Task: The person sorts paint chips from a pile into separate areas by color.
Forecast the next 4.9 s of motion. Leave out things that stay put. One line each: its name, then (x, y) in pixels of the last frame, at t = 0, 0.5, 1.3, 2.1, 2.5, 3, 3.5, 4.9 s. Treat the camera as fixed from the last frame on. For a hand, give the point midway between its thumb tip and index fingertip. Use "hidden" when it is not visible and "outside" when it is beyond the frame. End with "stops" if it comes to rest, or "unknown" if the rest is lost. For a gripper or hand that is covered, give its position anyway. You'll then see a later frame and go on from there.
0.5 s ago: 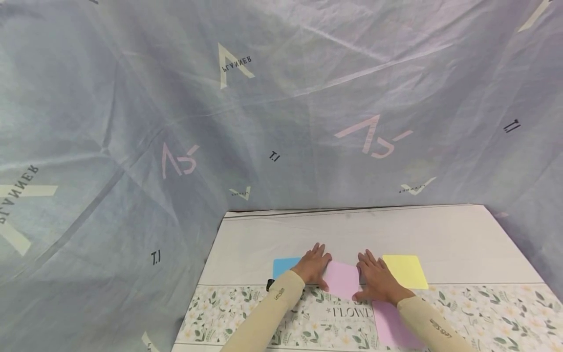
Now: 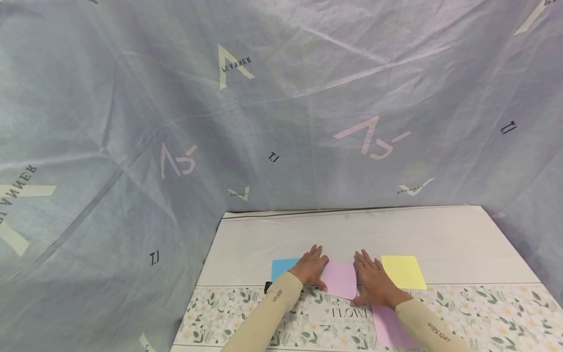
pink square paint chip: (340, 280) (340, 279) (350, 286) (366, 294) (375, 301) (384, 310) (391, 316) (395, 320)
left hand: (328, 277) (328, 279) (336, 286) (351, 296) (359, 302) (367, 311) (374, 317) unknown
right hand: (352, 282) (352, 279) (363, 287) (380, 297) (388, 304) (398, 312) (404, 316) (410, 322)

